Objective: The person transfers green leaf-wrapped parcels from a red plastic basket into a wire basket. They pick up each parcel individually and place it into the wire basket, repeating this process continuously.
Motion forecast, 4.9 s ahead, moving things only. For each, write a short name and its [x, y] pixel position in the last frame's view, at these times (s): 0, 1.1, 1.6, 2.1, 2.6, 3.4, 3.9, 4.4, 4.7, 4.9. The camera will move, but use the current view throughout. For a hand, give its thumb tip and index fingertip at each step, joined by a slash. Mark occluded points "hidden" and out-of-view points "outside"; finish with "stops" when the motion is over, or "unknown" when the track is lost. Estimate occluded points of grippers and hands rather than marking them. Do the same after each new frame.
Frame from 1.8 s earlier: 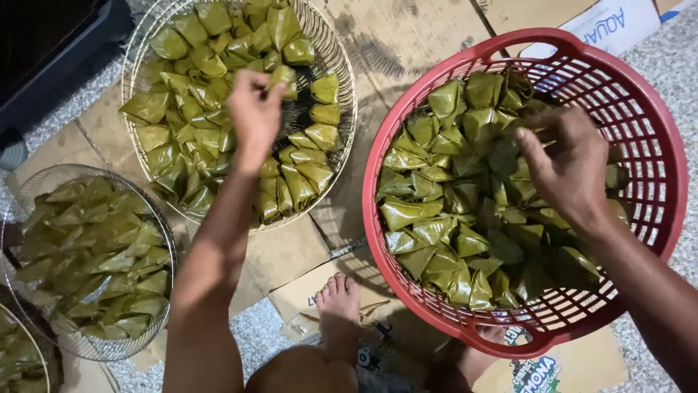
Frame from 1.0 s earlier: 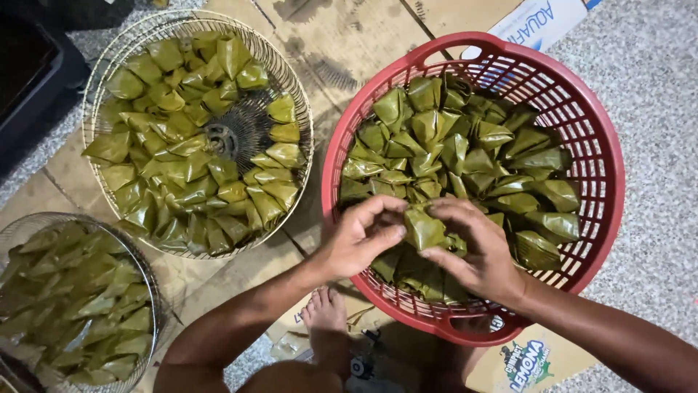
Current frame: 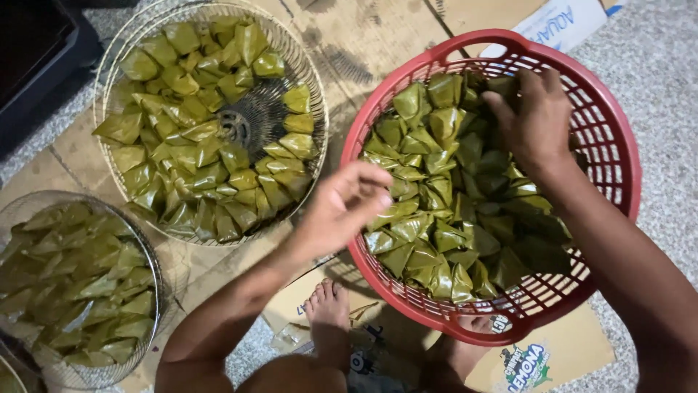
green leaf-wrapped parcel: [298, 98] [294, 95] [404, 187] [469, 194] [526, 112] hidden hidden [522, 107] stops
green leaf-wrapped parcel: [299, 122] [299, 122] [299, 122] [299, 122] [299, 122] [299, 122] [288, 117] [414, 184] [441, 203] [438, 216]
left hand: [385, 206]/[389, 187] [288, 98]/[285, 87] [385, 203]/[394, 173] [413, 221]/[412, 198] [408, 220]/[409, 203] [254, 99]/[246, 83] [286, 120]/[284, 104] [395, 200]/[401, 172] [426, 226]/[424, 192] [426, 236]/[429, 205]
right hand: [495, 92]/[516, 95] [509, 98]/[516, 90] [415, 222]/[437, 164] [465, 210]/[479, 184] [526, 103]/[533, 113] [528, 114]/[518, 80] [526, 109]/[509, 80] [446, 216]/[455, 151] [447, 237]/[466, 174] [446, 240]/[460, 200]

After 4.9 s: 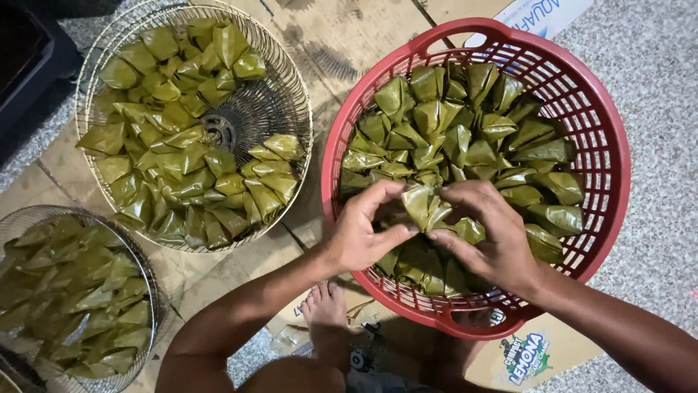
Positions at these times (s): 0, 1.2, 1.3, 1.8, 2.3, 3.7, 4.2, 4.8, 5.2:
green leaf-wrapped parcel: [423, 207] [522, 127] [544, 108] [530, 99] hidden [525, 102] stops
green leaf-wrapped parcel: [284, 146] [284, 146] [284, 146] [284, 146] [284, 146] [358, 193] [450, 228] [452, 234] [570, 132]
left hand: [414, 229]/[415, 197] [429, 245]/[433, 193] [427, 245]/[432, 201] [418, 242]/[422, 209] [408, 231]/[410, 196] [366, 220]/[371, 167] [440, 242]/[456, 200] [441, 219]/[446, 219] [443, 243]/[445, 230]
right hand: [435, 232]/[446, 190] [526, 147]/[552, 130] [547, 119]/[560, 100] [534, 113]/[530, 91] [519, 89]/[539, 93] [477, 201]/[468, 181] [467, 230]/[455, 199] [460, 251]/[469, 212] [594, 133]/[589, 131]

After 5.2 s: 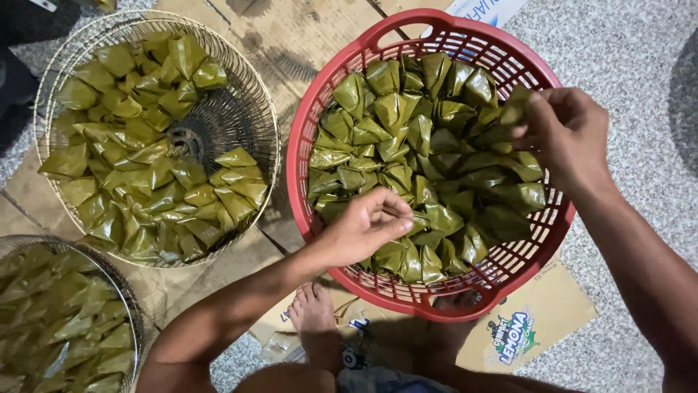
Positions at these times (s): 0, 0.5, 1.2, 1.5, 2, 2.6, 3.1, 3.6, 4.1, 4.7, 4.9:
green leaf-wrapped parcel: [515, 107] [493, 95] [470, 122] [469, 120] hidden hidden hidden hidden hidden hidden hidden
green leaf-wrapped parcel: [236, 158] [236, 158] [236, 158] [236, 158] [236, 158] [224, 153] [350, 212] [440, 204] [520, 96] [506, 97] [505, 100]
left hand: [406, 229]/[407, 216] [405, 241]/[406, 225] [397, 242]/[400, 222] [379, 229]/[388, 208] [216, 143]/[210, 127] [215, 154]/[218, 146] [331, 195]/[345, 182] [388, 240]/[391, 218] [387, 246]/[391, 226] [383, 252]/[389, 228] [383, 253]/[390, 228]
right hand: [535, 106]/[532, 104] [516, 90]/[520, 95] [460, 142]/[472, 121] [468, 136]/[472, 112] [460, 119]/[463, 107] [457, 126]/[472, 107] [378, 234]/[383, 165] [434, 228]/[447, 184] [525, 92]/[540, 98] [509, 89]/[532, 110] [510, 98]/[514, 92]

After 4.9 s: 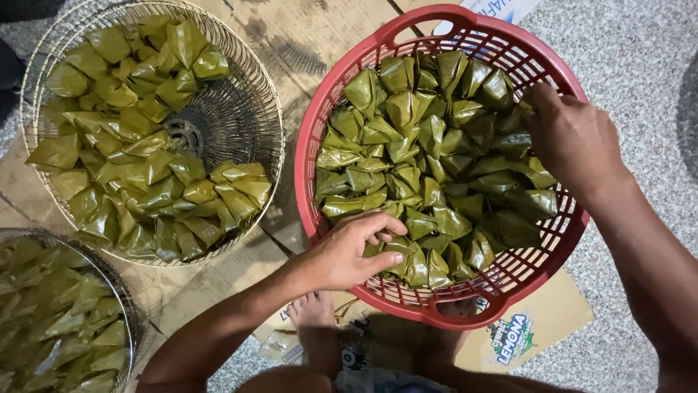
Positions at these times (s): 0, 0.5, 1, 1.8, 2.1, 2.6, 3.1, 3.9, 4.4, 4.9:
green leaf-wrapped parcel: [523, 107] [509, 102] [516, 96] [505, 90] [508, 98] stops
green leaf-wrapped parcel: [240, 171] [240, 171] [240, 171] [245, 174] [252, 189] [256, 194] [243, 180] [411, 219] [414, 243] [434, 222]
left hand: [394, 262]/[401, 235] [393, 261]/[400, 235] [395, 262]/[402, 235] [239, 170]/[242, 149] [248, 210]/[264, 177] [278, 226]/[267, 174] [247, 205]/[254, 169] [399, 239]/[389, 183] [409, 251]/[409, 239] [414, 209]/[414, 208]
right hand: [530, 105]/[534, 99] [513, 119]/[519, 88] [526, 96]/[526, 93] [512, 95]/[525, 95] [522, 104]/[537, 80] [572, 111]/[588, 92] [542, 136]/[548, 118] [423, 235]/[430, 196] [420, 243]/[409, 216] [426, 235]/[424, 204]

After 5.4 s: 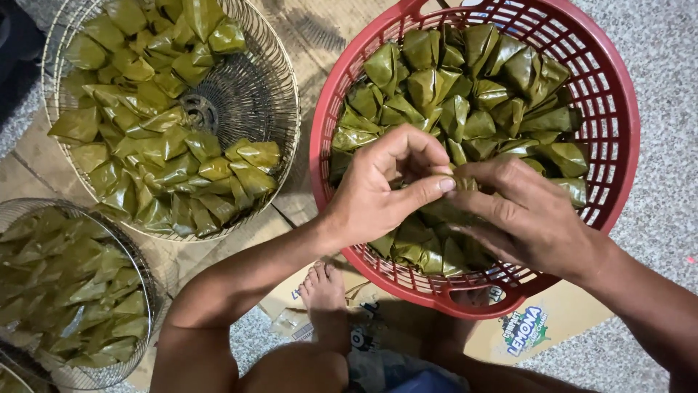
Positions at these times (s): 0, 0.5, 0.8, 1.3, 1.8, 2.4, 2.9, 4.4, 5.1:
green leaf-wrapped parcel: [456, 194] [431, 173] [413, 163] [407, 157] [409, 168] stops
green leaf-wrapped parcel: [258, 154] [258, 154] [258, 154] [258, 154] [261, 154] [429, 211] [468, 169] [449, 162] [446, 163]
left hand: [447, 188]/[441, 167] [354, 141]/[347, 121] [341, 135]/[339, 125] [241, 134]/[240, 123] [258, 172]/[268, 146] [423, 230]/[424, 181] [413, 207]/[409, 155] [347, 166]/[345, 148] [231, 137]/[231, 122]
right hand: [456, 223]/[449, 194] [431, 192]/[430, 167] [404, 183]/[407, 159] [408, 173]/[404, 159] [450, 134]/[443, 117] [428, 232]/[435, 178] [457, 185]/[479, 144] [462, 166]/[466, 154] [491, 183]/[446, 139]

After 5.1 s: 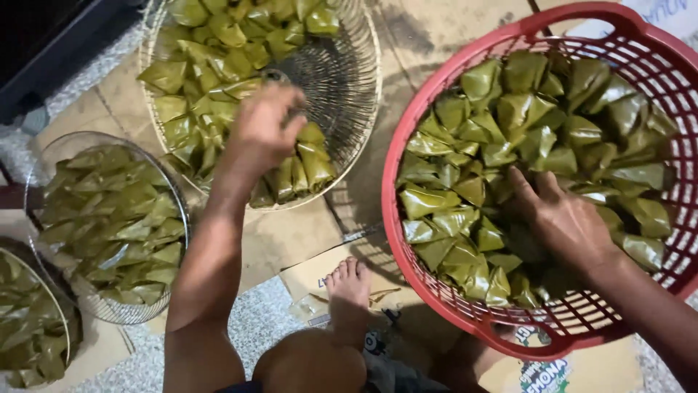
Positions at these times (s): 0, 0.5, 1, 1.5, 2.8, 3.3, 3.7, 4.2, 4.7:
green leaf-wrapped parcel: [316, 165] [322, 168] [318, 169] [428, 198] [481, 225] [569, 223] [597, 215] [523, 216] [522, 209]
left hand: [301, 119]/[303, 105] [297, 166]/[329, 149] [303, 168]/[326, 164] [411, 221]/[435, 163] [490, 243]/[482, 238] [562, 197]/[562, 187] [478, 165]/[486, 152] [458, 170]/[464, 164] [450, 172]/[457, 167]
right hand: [550, 218]/[512, 163] [547, 201]/[512, 157] [575, 172]/[590, 140] [484, 253]/[491, 189] [484, 238]/[484, 210] [536, 224]/[564, 210] [590, 234]/[625, 213] [529, 233]/[528, 215] [530, 215]/[520, 211]

